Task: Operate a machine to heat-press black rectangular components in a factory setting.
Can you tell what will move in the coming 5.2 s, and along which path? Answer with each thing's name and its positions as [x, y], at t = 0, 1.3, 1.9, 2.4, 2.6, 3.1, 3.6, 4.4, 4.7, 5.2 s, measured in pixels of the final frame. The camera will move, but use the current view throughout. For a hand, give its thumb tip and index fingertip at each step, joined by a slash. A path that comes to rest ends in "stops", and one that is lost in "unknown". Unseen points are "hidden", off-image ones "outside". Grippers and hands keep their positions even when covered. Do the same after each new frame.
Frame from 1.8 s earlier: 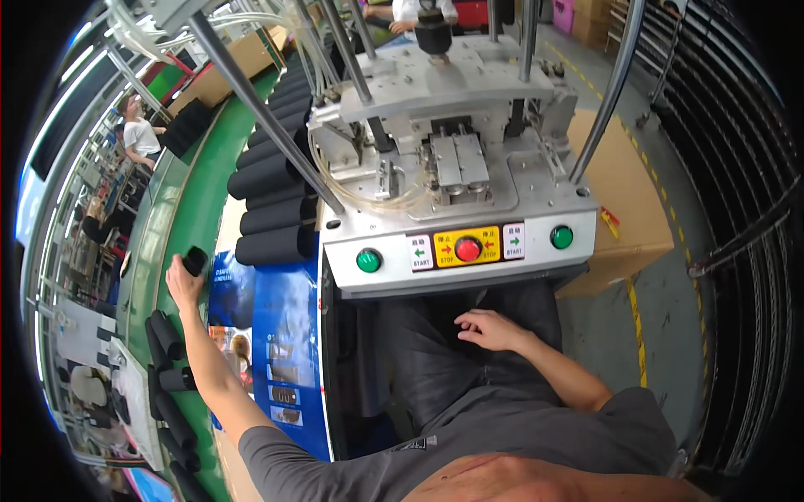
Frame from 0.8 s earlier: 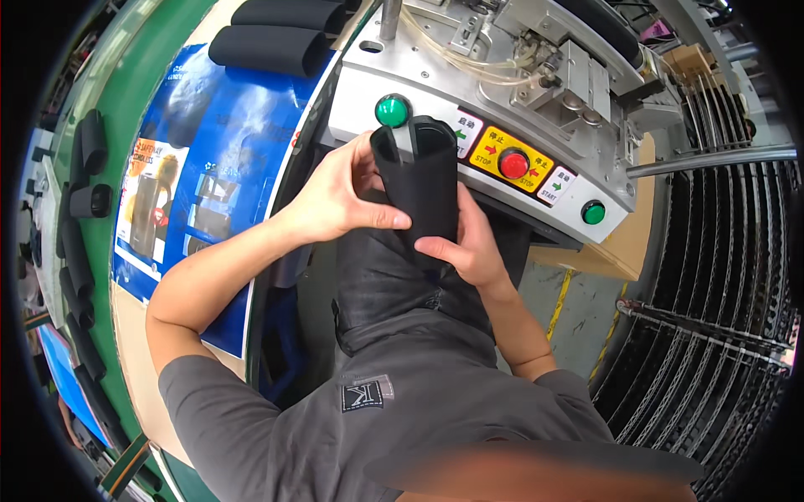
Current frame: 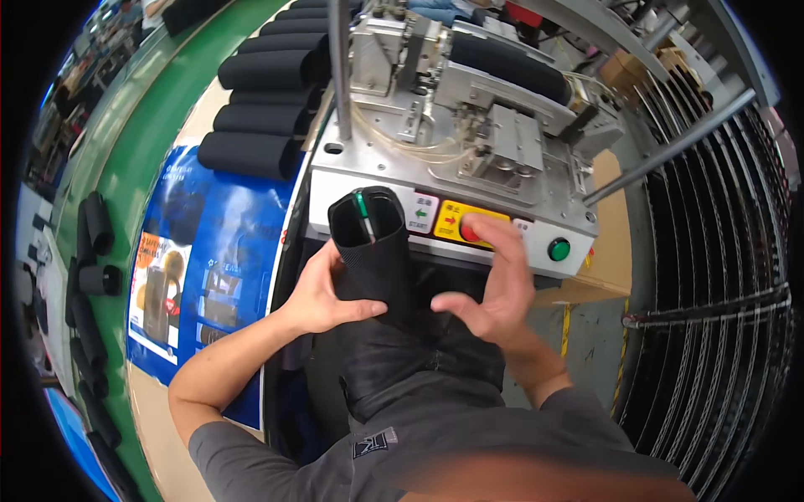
black sleeve-shaped shell: [374, 251] [621, 241] [485, 50] [480, 47] [479, 52] [481, 62] hidden hidden hidden hidden
black sleeve-shaped shell: [509, 65] [503, 152] [404, 301] [408, 301] [409, 302] [409, 299] [372, 268] [294, 204] [253, 78] [233, 82]
left hand: [383, 313]/[376, 259] [447, 170]/[498, 101] [380, 316]/[393, 279] [382, 320]/[394, 283] [383, 321]/[393, 283] [382, 319]/[403, 276] [345, 296]/[362, 252] [257, 199]/[295, 194] [241, 118]/[245, 61] [239, 74]/[243, 53]
right hand: [427, 305]/[473, 221] [593, 283]/[609, 225] [516, 72]/[509, 33] [515, 68]/[506, 37] [510, 69]/[500, 44] [510, 59]/[506, 35] [559, 247]/[578, 218] [405, 299]/[404, 293] stops

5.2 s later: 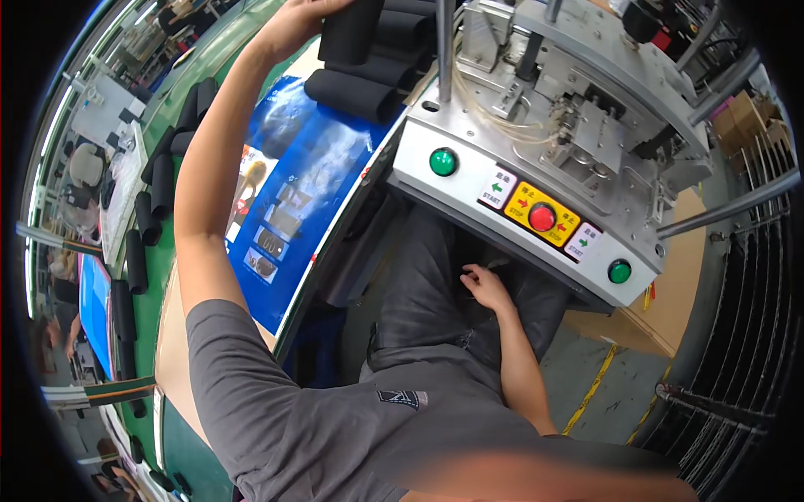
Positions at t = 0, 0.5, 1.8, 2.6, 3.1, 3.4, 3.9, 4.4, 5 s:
black sleeve-shaped shell: hidden hidden [609, 74] [609, 74] [609, 74] [609, 74] [609, 74] [616, 78] [465, 285]
black sleeve-shaped shell: [352, 28] [353, 37] [390, 22] stops
black sleeve-shaped shell: [183, 143] [183, 143] [183, 143] [183, 143] [183, 143] [202, 136] [315, 171] [620, 301] [631, 73]
black sleeve-shaped shell: [352, 95] [352, 95] [352, 95] [387, 62] [379, 57] stops
left hand: [358, 22]/[365, 6] outside/[359, 13] [333, 117]/[370, 63] [382, 76]/[401, 45] [310, 61]/[297, 37] [198, 134]/[195, 129] [280, 129]/[317, 127] [601, 71]/[616, 48] [431, 282]/[474, 252]
right hand: [462, 279]/[464, 272] [462, 282]/[466, 273] [454, 285]/[457, 276] [448, 282]/[451, 272] [458, 281]/[460, 272] [461, 283]/[463, 273] [412, 291]/[439, 219] [589, 340]/[602, 271] [644, 125]/[661, 71]

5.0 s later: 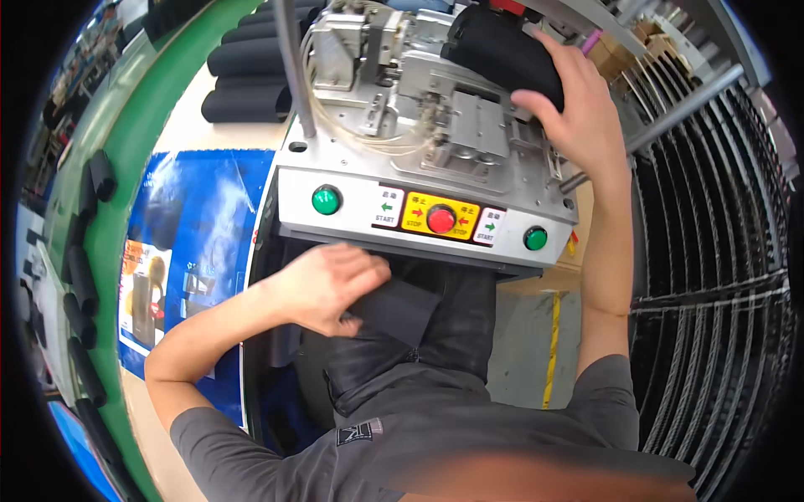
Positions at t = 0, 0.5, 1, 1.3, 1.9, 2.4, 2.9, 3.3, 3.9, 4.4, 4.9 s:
black sleeve-shaped shell: [389, 307] [379, 311] [379, 316] [385, 319] [345, 253] [241, 132] [226, 136] stops
black sleeve-shaped shell: [502, 53] [461, 37] [454, 39] [456, 42] [477, 58] stops
black sleeve-shaped shell: [102, 174] [102, 174] [102, 174] [102, 174] [102, 174] [102, 174] [102, 174] [96, 168] [309, 306] [377, 265] [378, 291]
left hand: [357, 317]/[386, 275] [351, 324]/[376, 287] [353, 324]/[370, 290] [355, 329]/[377, 295] [322, 272]/[331, 218] [231, 158]/[236, 120] [130, 156]/[112, 153] [105, 167]/[98, 187] [217, 298]/[292, 244] [371, 314]/[367, 266] [374, 333]/[363, 275]
right hand: [523, 96]/[534, 39] [491, 62]/[479, 27] [489, 62]/[470, 29] [490, 64]/[477, 32] [544, 219]/[556, 190] [418, 302]/[409, 286] [439, 292]/[431, 278] [417, 307]/[408, 293] [408, 279]/[343, 238] [380, 330]/[374, 266] [377, 331]/[380, 265]

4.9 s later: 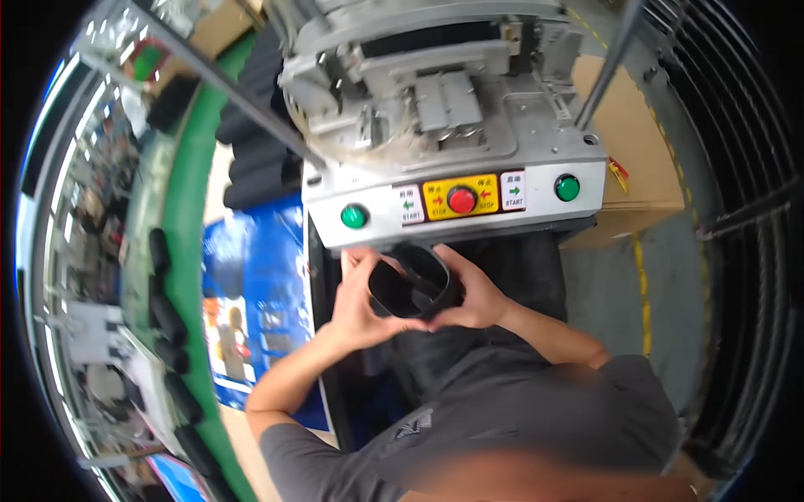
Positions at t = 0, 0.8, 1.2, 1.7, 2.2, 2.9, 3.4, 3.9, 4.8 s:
black sleeve-shaped shell: [427, 38] [450, 48] [441, 306] [448, 303] [450, 299] [382, 257] [238, 144] stops
black sleeve-shaped shell: [412, 284] [619, 193] [422, 23] [403, 27] [401, 31] [462, 27] stops
black sleeve-shaped shell: [155, 272] [155, 272] [155, 272] [155, 272] [155, 272] [155, 272] [155, 272] [155, 272] [161, 245]
left hand: [424, 323]/[400, 272] [413, 66]/[426, 6] [420, 317]/[429, 281] [422, 319]/[435, 278] [423, 314]/[430, 278] [375, 287]/[366, 241] [205, 202]/[218, 178] [201, 192]/[201, 170] [149, 254]/[145, 257]
right hand: [430, 320]/[418, 258] [617, 244]/[599, 187] [467, 33]/outside [441, 32]/[414, 3] [443, 34]/[414, 15] [574, 142]/[578, 107] [448, 289]/[435, 274] [459, 284]/[451, 274] [456, 293]/[449, 280]

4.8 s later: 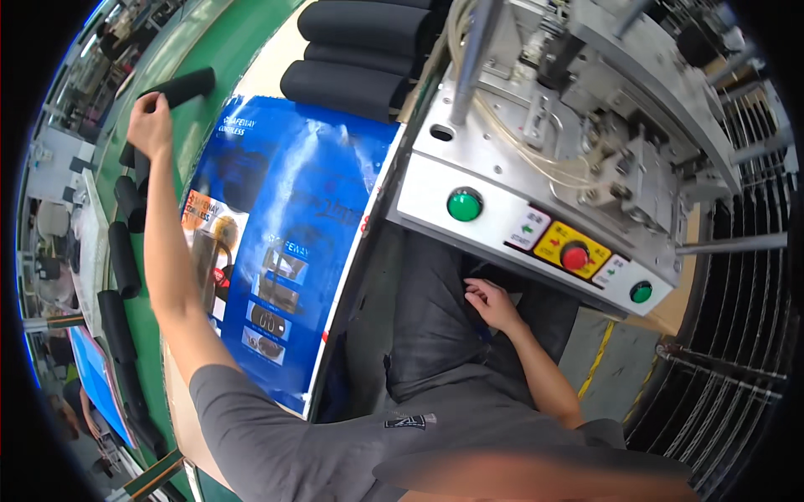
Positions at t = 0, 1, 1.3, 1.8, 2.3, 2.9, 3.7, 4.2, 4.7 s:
black sleeve-shaped shell: [692, 133] [692, 133] [692, 133] [685, 149] [486, 315] [490, 324] [488, 325] [492, 323] [459, 262]
black sleeve-shaped shell: [182, 88] [630, 348] [648, 355] [725, 322] [658, 89] [628, 66] [633, 71] [638, 82] [698, 143]
left hand: [162, 93]/[155, 94] [630, 238]/[654, 220] [645, 100]/[647, 68] [639, 126]/[707, 106] [456, 318]/[486, 290] [460, 325]/[483, 296] [458, 323]/[481, 292] [457, 319]/[488, 288] [429, 287]/[456, 243]
right hand: [469, 300]/[467, 284] [618, 346]/[593, 302] [637, 348]/[615, 308] [676, 319]/[702, 280] [660, 105]/[658, 53] [647, 92]/[638, 50] [643, 93]/[627, 52] [654, 113]/[650, 87] [670, 281]/[696, 258]

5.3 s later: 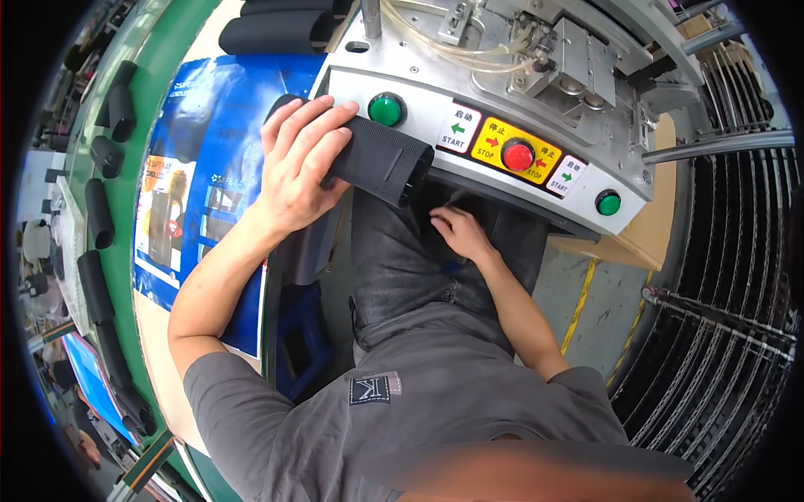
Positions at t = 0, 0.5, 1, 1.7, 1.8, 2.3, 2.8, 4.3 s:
black sleeve-shaped shell: [358, 153] [279, 16] [278, 2] [262, 8] stops
black sleeve-shaped shell: [626, 11] [626, 11] [626, 11] [626, 11] [626, 11] [626, 11] [626, 11] [433, 253]
black sleeve-shaped shell: [121, 112] [121, 112] [121, 112] [122, 98] [126, 104] [436, 187] [540, 199] outside
left hand: [347, 160]/[349, 131] [246, 47]/outside [242, 16]/outside [113, 87]/[88, 90] [109, 90]/[96, 74] [445, 261]/[454, 154] [615, 110]/[601, 52] [400, 257]/[426, 225]
right hand: [437, 224]/[435, 216] [428, 234]/[428, 222] [435, 235]/[433, 222] [427, 246]/[423, 225] [416, 258]/[407, 229] [434, 279]/[445, 189] [527, 265]/[542, 188] outside

